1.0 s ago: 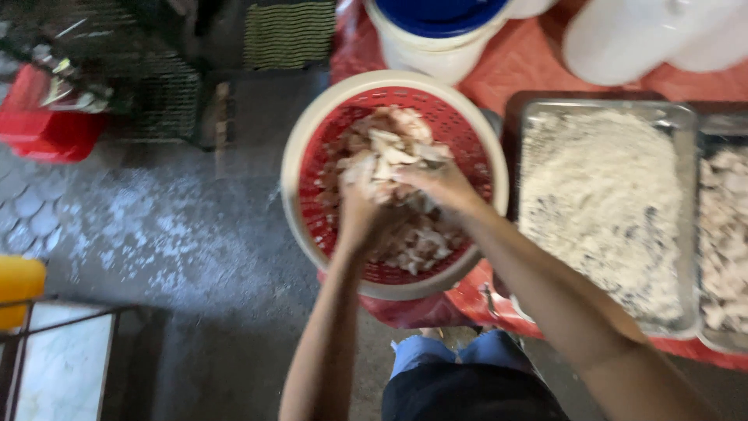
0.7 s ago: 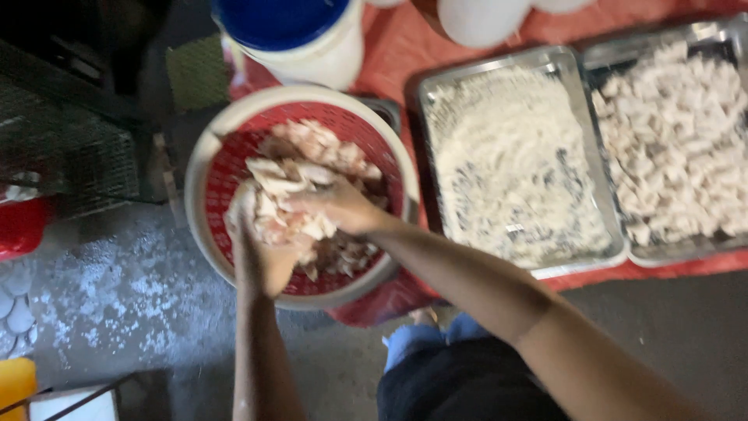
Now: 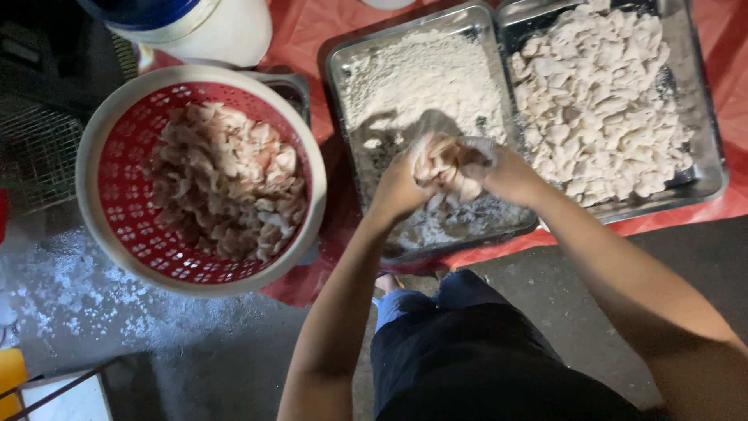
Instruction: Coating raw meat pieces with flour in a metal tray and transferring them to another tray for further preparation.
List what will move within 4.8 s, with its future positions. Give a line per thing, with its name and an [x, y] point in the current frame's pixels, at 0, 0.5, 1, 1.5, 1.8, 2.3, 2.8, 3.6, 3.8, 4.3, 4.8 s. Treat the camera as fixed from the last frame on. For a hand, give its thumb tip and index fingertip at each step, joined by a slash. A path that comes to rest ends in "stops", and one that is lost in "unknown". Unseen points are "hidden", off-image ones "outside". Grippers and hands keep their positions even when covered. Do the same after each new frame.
left hand: [448, 188]/[437, 133] [417, 194]/[414, 169] [398, 130]/[383, 120] [426, 175]/[398, 151] [447, 166]/[430, 133] [443, 187]/[422, 159] [447, 201]/[423, 161] [439, 171]/[419, 133] [431, 166]/[425, 146] [438, 178]/[426, 166] [421, 209]/[410, 160]
right hand: [464, 176]/[469, 157] [470, 164]/[472, 159] [444, 107]/[453, 99] [458, 144]/[462, 129] [451, 158]/[460, 122] [454, 187]/[447, 155] [479, 184]/[467, 124] [436, 170]/[445, 138] [458, 161]/[464, 141] [475, 179]/[469, 153] [480, 194]/[477, 152]

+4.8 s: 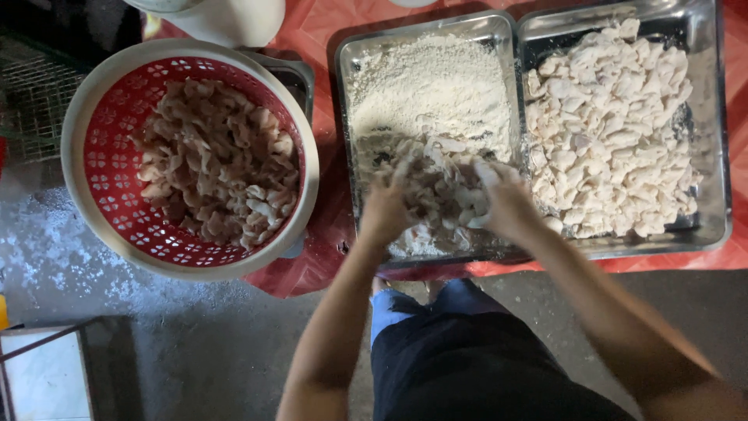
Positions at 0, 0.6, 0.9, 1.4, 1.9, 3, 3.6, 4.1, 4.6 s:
handful of raw meat pieces: [442, 193] [434, 174] [433, 177] [442, 179] [435, 185] [432, 191] stops
left hand: [413, 215]/[409, 163] [421, 193]/[403, 141] [433, 170]/[423, 153] [445, 200]/[429, 163] [425, 170]/[405, 134] [425, 209]/[419, 174] [416, 206]/[399, 155] [407, 182]/[402, 139] [418, 215]/[417, 172]
right hand: [473, 209]/[477, 165] [442, 169]/[443, 117] [442, 176]/[453, 132] [461, 210]/[463, 177] [436, 137]/[439, 102] [466, 220]/[465, 167] [458, 181]/[462, 145] [439, 155]/[446, 117] [470, 230]/[455, 170]

